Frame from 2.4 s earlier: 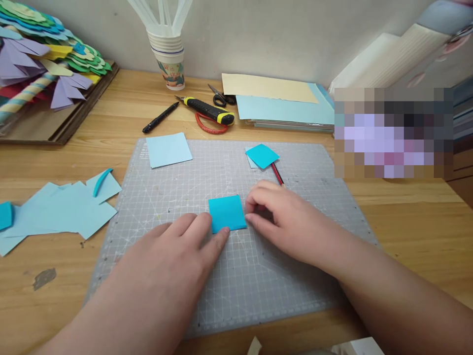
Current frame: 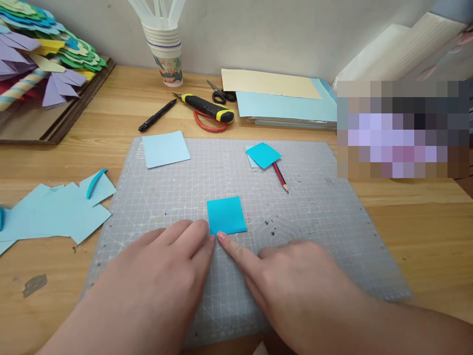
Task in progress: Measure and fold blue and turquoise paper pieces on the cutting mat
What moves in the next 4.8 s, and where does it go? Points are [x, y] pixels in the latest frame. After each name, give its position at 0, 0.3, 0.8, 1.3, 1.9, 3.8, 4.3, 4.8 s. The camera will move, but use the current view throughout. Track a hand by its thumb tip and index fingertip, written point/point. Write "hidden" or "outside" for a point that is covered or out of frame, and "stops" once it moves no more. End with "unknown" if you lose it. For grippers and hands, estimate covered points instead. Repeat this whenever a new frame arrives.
left hand: [185, 275]/[215, 252] [186, 276]/[211, 257] [199, 261]/[210, 261] [219, 236]/[221, 238] [221, 236]/[218, 243] [186, 256]/[212, 257] [191, 239]/[217, 251] [193, 235]/[219, 250]
right hand: [261, 274]/[223, 235] [271, 264]/[233, 237] [250, 229]/[246, 231] [241, 238]/[242, 247] [243, 236]/[242, 244] [241, 232]/[242, 241] [249, 268]/[234, 259] [246, 262]/[231, 254]

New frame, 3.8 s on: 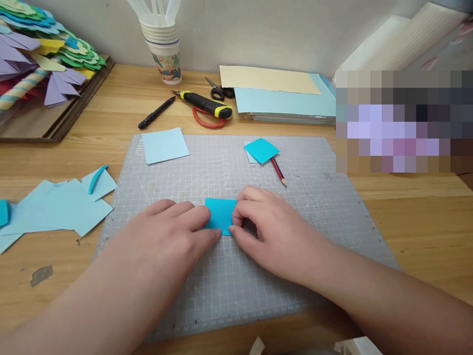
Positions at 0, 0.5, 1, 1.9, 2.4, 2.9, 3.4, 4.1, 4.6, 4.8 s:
turquoise paper square: [223, 216] [221, 218] [221, 217] [219, 220] [221, 221] [231, 239] [229, 239] [234, 230] [232, 234] [232, 236]
left hand: [186, 248]/[211, 250] [190, 232]/[215, 244] [192, 228]/[217, 243] [201, 235]/[214, 228] [206, 236]/[209, 235] [227, 233]/[217, 241] [219, 228]/[220, 237] [194, 212]/[196, 218] [222, 227]/[217, 236] [226, 239]/[227, 248]
right hand: [239, 225]/[240, 234] [247, 259]/[233, 252] [244, 255]/[230, 247] [238, 233]/[239, 241] [237, 240]/[238, 247] [243, 219]/[245, 222] [239, 230]/[240, 237] [249, 221]/[261, 231] [247, 225]/[244, 226] [246, 234]/[245, 245]

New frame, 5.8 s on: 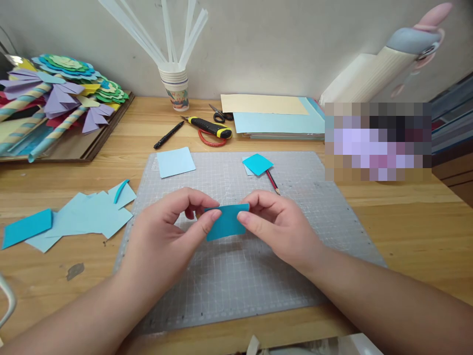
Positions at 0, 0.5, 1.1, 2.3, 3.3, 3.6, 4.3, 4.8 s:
turquoise paper square: [227, 222] [233, 223] [226, 226] [225, 229] [232, 231] [226, 234] [227, 244] [231, 237]
left hand: [213, 213]/[211, 210] [228, 211]/[223, 221] [232, 229]/[228, 228] [228, 236]/[229, 227] [224, 210]/[217, 208] [223, 211]/[218, 213] [227, 212]/[224, 222] [227, 229]/[226, 235]
right hand: [239, 210]/[247, 224] [249, 216]/[246, 225] [241, 223]/[246, 227] [244, 228]/[245, 238] [238, 215]/[247, 214] [237, 215]/[242, 213] [245, 226]/[240, 229] [236, 230]/[238, 229]

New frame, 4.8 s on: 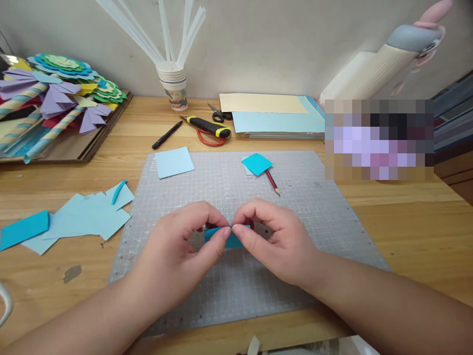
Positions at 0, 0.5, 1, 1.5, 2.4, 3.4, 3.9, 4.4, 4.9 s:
turquoise paper square: [230, 239] [227, 234] [228, 239] [239, 241] [238, 236] [245, 234] [246, 232] [247, 232] [241, 212]
left hand: [225, 231]/[224, 237] [218, 226]/[215, 232] [226, 223]/[223, 231] [216, 221]/[212, 237] [222, 215]/[218, 225] [227, 220]/[219, 236] [232, 218]/[226, 232] [234, 219]/[227, 237] [236, 223]/[226, 225]
right hand: [235, 231]/[237, 231] [241, 223]/[244, 229] [236, 228]/[242, 237] [245, 223]/[258, 234] [241, 215]/[252, 228] [240, 216]/[257, 228] [241, 212]/[258, 225] [242, 212]/[259, 226] [247, 199]/[250, 213]

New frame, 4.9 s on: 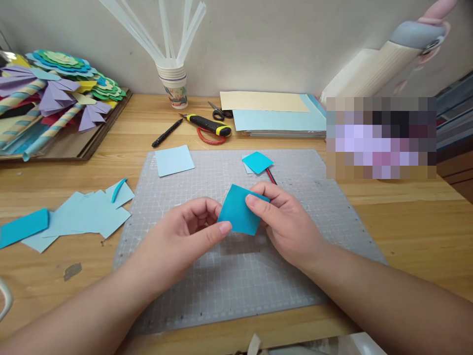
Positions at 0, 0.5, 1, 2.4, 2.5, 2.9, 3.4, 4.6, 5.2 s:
turquoise paper square: [241, 210] [227, 262] [227, 252] [232, 221] [232, 221] [232, 221] [233, 222] [234, 208] [230, 225]
left hand: [236, 221]/[226, 223] [242, 236]/[228, 236] [232, 215]/[224, 229] [217, 213]/[223, 208] [219, 213]/[225, 208] [223, 216]/[224, 214] [219, 218]/[219, 225] [222, 208]/[218, 196] [223, 240]/[221, 237]
right hand: [247, 197]/[250, 211] [232, 229]/[246, 242] [233, 222]/[247, 236] [234, 216]/[229, 224] [234, 216]/[228, 224] [233, 220]/[229, 227] [236, 218]/[240, 216] [232, 218]/[237, 190] [234, 228]/[220, 202]

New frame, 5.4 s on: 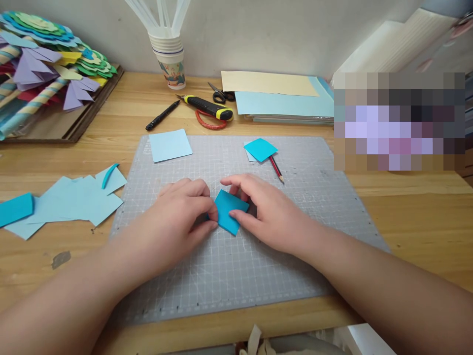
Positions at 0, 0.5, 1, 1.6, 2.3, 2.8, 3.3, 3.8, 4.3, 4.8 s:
turquoise paper square: [228, 212] [221, 209] stops
left hand: [213, 220]/[213, 226] [217, 220]/[212, 228] [215, 219]/[210, 227] [210, 218]/[206, 227] [210, 218]/[205, 225] [195, 226]/[208, 233] [179, 269]/[214, 252] [178, 274]/[212, 259] [185, 276]/[213, 262] [187, 274]/[214, 256]
right hand: [236, 210]/[221, 188] [235, 223]/[236, 230] [232, 222]/[234, 229] stops

